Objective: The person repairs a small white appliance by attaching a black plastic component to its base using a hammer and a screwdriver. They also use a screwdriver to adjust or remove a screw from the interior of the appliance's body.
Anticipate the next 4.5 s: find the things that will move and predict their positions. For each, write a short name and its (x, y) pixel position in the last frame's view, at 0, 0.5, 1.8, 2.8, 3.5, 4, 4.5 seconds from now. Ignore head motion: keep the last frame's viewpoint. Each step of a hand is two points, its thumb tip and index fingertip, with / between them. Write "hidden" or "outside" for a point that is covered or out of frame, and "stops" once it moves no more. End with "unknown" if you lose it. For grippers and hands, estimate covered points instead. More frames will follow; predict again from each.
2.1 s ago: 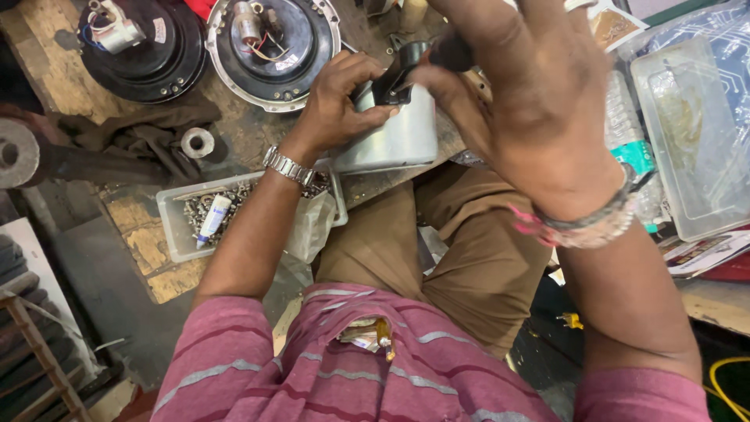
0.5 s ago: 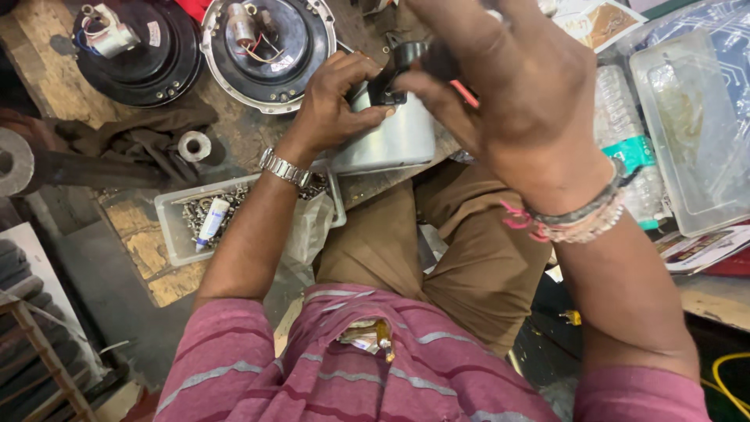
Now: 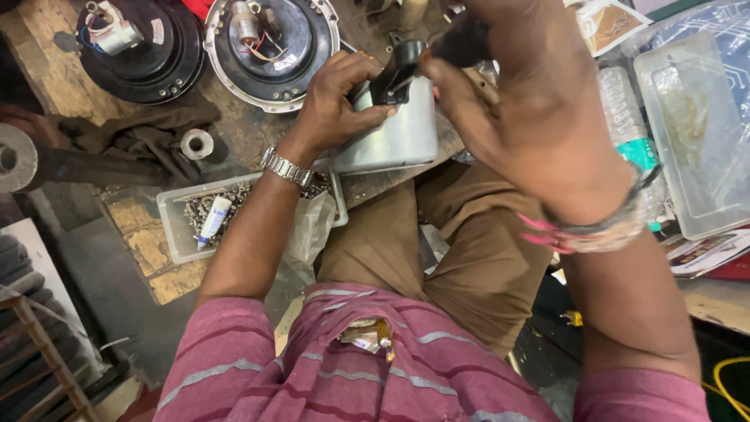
right hand: (428, 68)/outside (434, 75)/outside (447, 81)/(439, 16) (428, 65)/(471, 9) (426, 70)/outside (413, 65)/(456, 2) (418, 66)/(436, 2)

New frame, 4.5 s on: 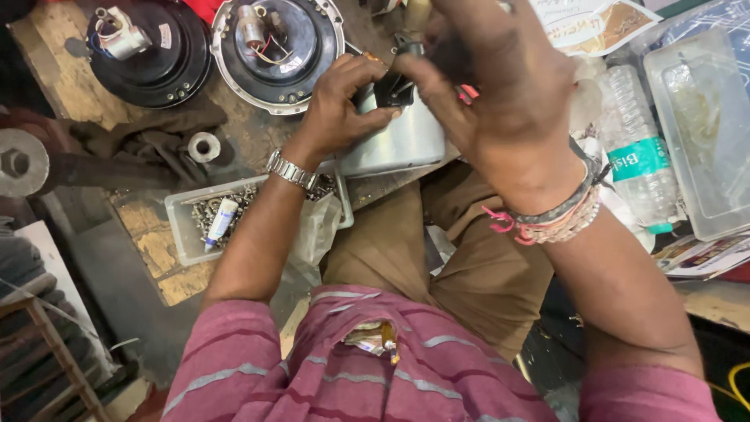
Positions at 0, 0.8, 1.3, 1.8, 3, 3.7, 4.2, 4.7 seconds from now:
black plastic pot handle: (396, 80) (394, 70) (391, 79) hidden (391, 80) (387, 92) (386, 82) (394, 81)
black-handled screwdriver: (449, 56) (448, 34) (444, 40) (439, 47) (435, 54) (468, 20) (413, 45) (411, 48)
left hand: (395, 111)/(384, 72) (391, 112)/(384, 76) (393, 117)/(383, 80) (389, 117)/(380, 87) (390, 113)/(381, 78) stops
right hand: (419, 69)/(435, 7) (443, 59)/(444, 23) outside/(439, 15) (436, 92)/(407, 101) (493, 3)/(432, 15) (436, 39)/(402, 40) (462, 21)/(435, 2) outside

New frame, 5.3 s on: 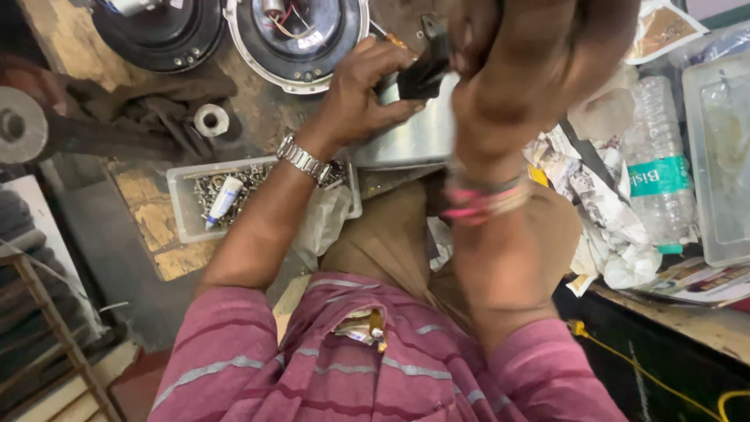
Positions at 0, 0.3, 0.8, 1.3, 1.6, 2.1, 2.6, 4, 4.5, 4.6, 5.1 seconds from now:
aluminium pressure cooker pot: (409, 128) (416, 126) (405, 135) (418, 124) (418, 125) (407, 132) (419, 127) (420, 123) (414, 129) (419, 130) (423, 133)
black-handled screwdriver: (471, 56) (470, 58) (477, 56) (485, 55) (489, 54) (506, 35) (527, 13) (481, 57) (490, 52) (536, 42) (532, 51)
right hand: outside (492, 2)/(446, 12) (558, 21)/(504, 1) outside (548, 18)/(482, 18) (521, 22)/(490, 3) (506, 8)/outside (529, 11)/(467, 41) (570, 25)/(514, 17) (614, 5)/(521, 19) (538, 53)/(469, 74)

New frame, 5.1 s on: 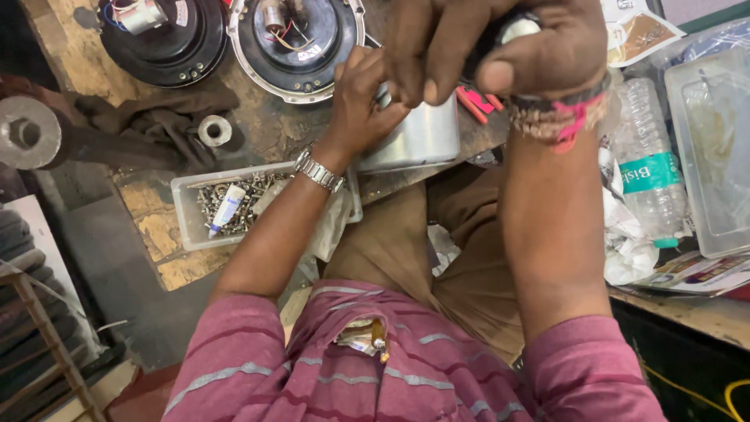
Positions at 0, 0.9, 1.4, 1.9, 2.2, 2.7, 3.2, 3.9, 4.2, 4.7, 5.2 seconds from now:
black plastic pot handle: (417, 70) (413, 69) (409, 79) (412, 74) (406, 80) (418, 76) (414, 80) (410, 85) (418, 79) (411, 68) (408, 79)
black-handled screwdriver: (506, 38) (449, 50) (514, 11) (462, 45) (499, 9) (499, 52) (470, 39) (525, 24) (547, 23) (481, 41) (534, 3)
right hand: (509, 37)/(453, 62) (489, 13)/(457, 23) (489, 19)/(445, 36) outside/(460, 30) (487, 22)/(466, 13) outside/(517, 14) (540, 39)/(483, 60) (498, 31)/(478, 42) (515, 3)/(504, 23) outside/(463, 36) (534, 62)/(497, 52)

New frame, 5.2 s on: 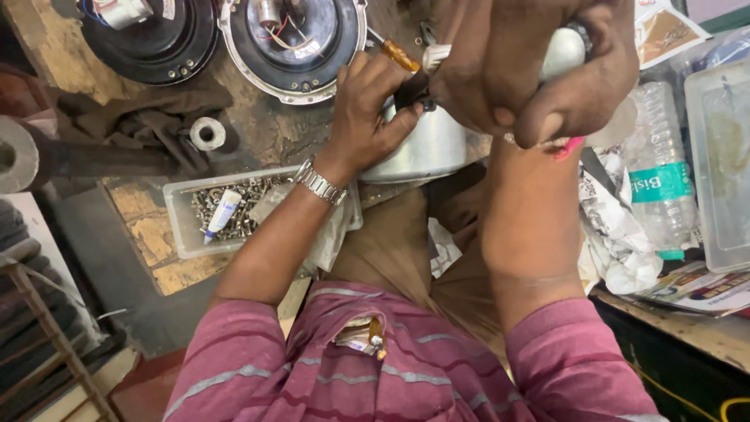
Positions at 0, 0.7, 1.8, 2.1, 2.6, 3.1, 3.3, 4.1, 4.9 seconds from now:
aluminium pressure cooker pot: (423, 141) (421, 151) (418, 140) (419, 140) (414, 136) (452, 78) (488, 69) (474, 83) (471, 79)
black plastic pot handle: (412, 90) (409, 100) (419, 82) (419, 84) (419, 86) (394, 167) (382, 153) (279, 103) (229, 24)
black-handled screwdriver: (560, 53) (555, 75) (660, 145) (535, 90) (484, 104) (488, 118) (563, 85) (560, 86) (557, 86)
left hand: (416, 110)/(411, 81) (420, 116)/(413, 86) (413, 119)/(404, 86) (408, 133)/(399, 84) (395, 143)/(365, 98) (383, 160)/(407, 152) (367, 148)/(387, 145) (267, 100)/(279, 94) (223, 23)/(215, 11)
right hand: (556, 124)/(512, 99) (529, 101)/(485, 98) (646, 76)/(638, 71) (492, 92)/(509, 60) (456, 138)/(461, 76) (453, 115)/(480, 104) (521, 76)/(545, 71) (518, 75)/(535, 78) (513, 78)/(530, 80)

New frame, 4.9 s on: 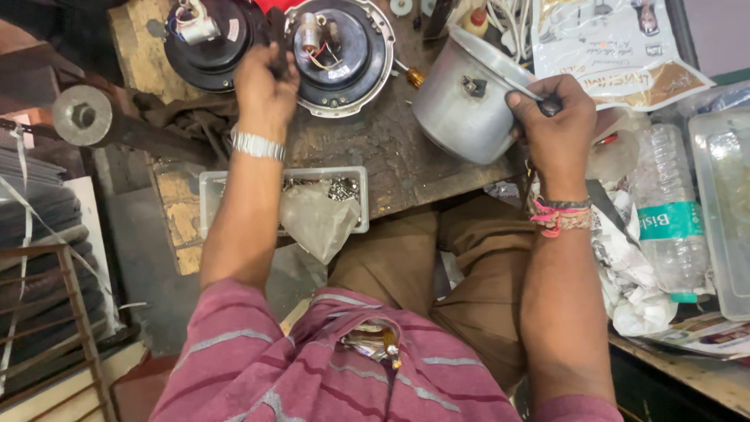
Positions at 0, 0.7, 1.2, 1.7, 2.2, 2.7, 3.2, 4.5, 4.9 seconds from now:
aluminium pressure cooker pot: (475, 96) (485, 99) (489, 100) (475, 95) (472, 95) (475, 95) (445, 91) (436, 95) (429, 92)
black-handled screwdriver: (548, 104) (548, 106) (547, 109) (545, 105) (547, 107) (520, 119) hidden (624, 93) (578, 103)
left hand: (273, 43)/(268, 34) (462, 113)/(455, 80) (486, 99)/(482, 80) (359, 93)/(352, 93) (362, 52)/(358, 45) (449, 108)/(439, 97) (391, 145)/(383, 141) (436, 103)/(424, 66) (416, 96)/(433, 41)
right hand: (511, 97)/(526, 99) (511, 97)/(526, 100) (507, 98)/(525, 99) (507, 97)/(524, 98) (510, 97)/(524, 98) (484, 111)/(499, 108) (427, 161)/(438, 141) (633, 101)/(698, 83) (594, 117)/(658, 95)

